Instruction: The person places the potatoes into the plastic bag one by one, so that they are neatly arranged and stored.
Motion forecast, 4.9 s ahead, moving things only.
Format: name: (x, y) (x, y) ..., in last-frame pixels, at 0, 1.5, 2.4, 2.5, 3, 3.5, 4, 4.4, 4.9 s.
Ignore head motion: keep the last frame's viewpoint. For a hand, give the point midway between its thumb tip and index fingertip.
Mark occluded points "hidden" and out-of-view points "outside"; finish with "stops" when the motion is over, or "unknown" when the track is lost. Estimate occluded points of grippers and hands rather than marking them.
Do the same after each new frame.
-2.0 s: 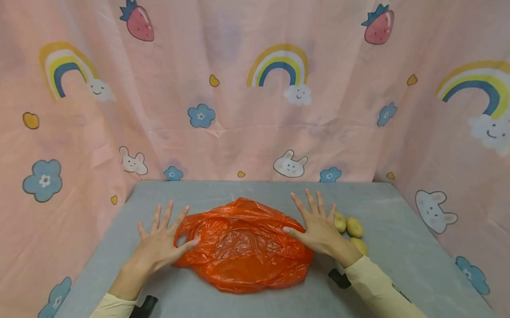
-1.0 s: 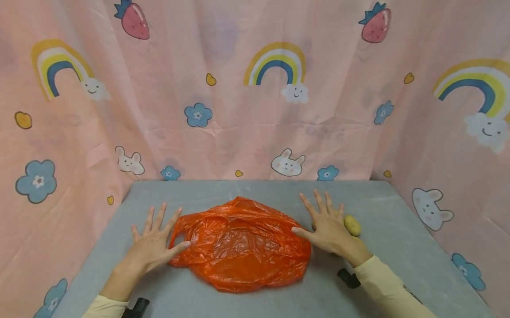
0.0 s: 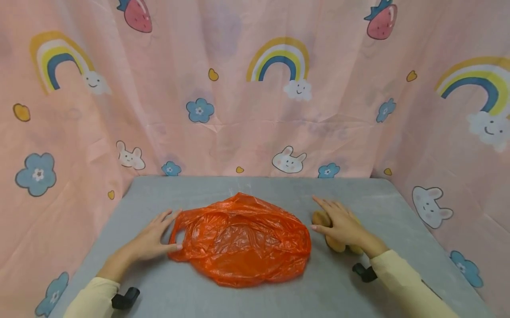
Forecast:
round yellow-brown potato: (320, 219) (322, 215) (312, 208) (309, 208) (292, 212) (273, 214) (253, 215) (238, 211) (218, 213)
right hand: (318, 211) (325, 213) (316, 205) (313, 206) (297, 210) (278, 212) (258, 214) (244, 211) (224, 212)

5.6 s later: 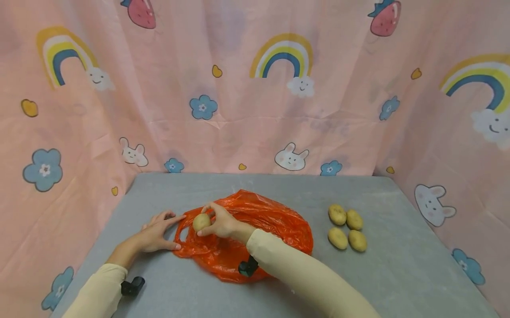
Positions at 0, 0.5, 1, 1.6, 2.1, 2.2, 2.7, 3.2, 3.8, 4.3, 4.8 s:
right hand: (208, 223) (208, 229) (206, 231) (204, 231) (208, 223) (211, 222) (222, 220) (242, 213) (278, 202) (308, 197) (335, 200)

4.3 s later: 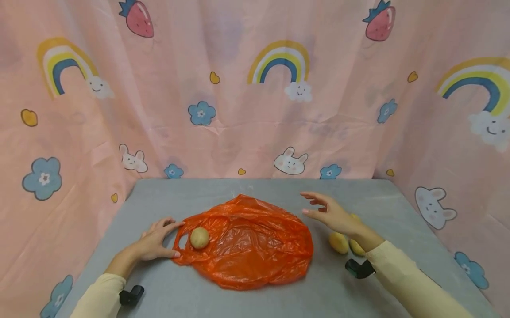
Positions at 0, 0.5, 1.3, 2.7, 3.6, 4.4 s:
pale yellow oval potato: (337, 219) (337, 219) (337, 218) (336, 208) (331, 203) (320, 204)
right hand: (308, 201) (335, 204) (339, 216) (339, 205) (334, 201) (323, 201)

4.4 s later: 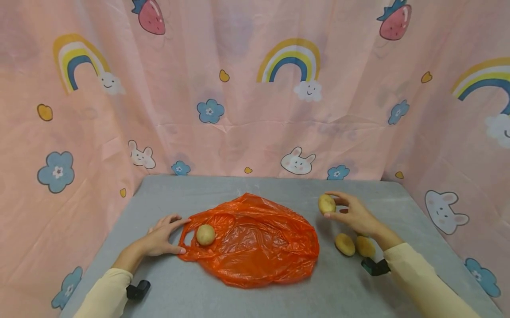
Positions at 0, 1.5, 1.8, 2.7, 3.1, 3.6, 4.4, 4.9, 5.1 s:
pale yellow oval potato: (327, 205) (286, 213) (279, 214) (268, 216) (259, 217) (248, 221) (227, 226) (221, 230) (221, 231)
right hand: (330, 202) (290, 211) (284, 212) (272, 215) (263, 215) (252, 219) (233, 223) (227, 228) (227, 230)

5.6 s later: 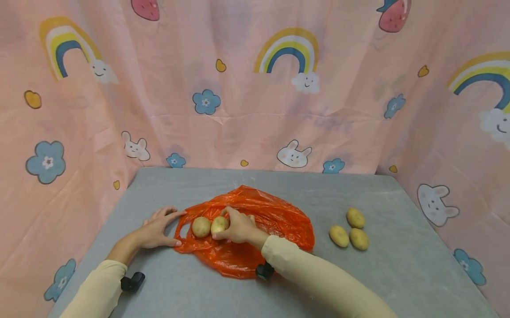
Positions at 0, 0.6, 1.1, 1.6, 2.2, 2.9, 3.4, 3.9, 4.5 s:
right hand: (225, 225) (226, 226) (232, 220) (249, 212) (268, 204) (287, 201) (304, 196) (316, 196) (338, 189)

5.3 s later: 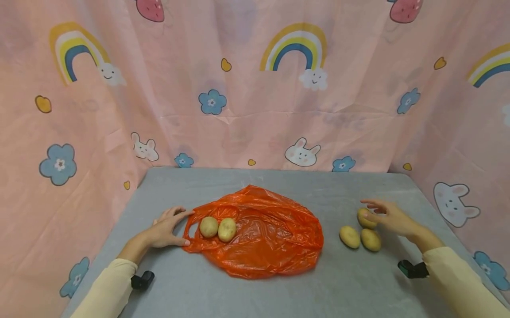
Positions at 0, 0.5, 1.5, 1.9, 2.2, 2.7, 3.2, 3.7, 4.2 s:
yellow oval potato: (367, 218) (367, 218) (366, 216) (367, 208) (360, 203) (340, 199) (319, 209) (286, 222) (257, 234)
right hand: (366, 207) (369, 214) (369, 213) (369, 205) (362, 198) (343, 195) (323, 204) (291, 219) (262, 229)

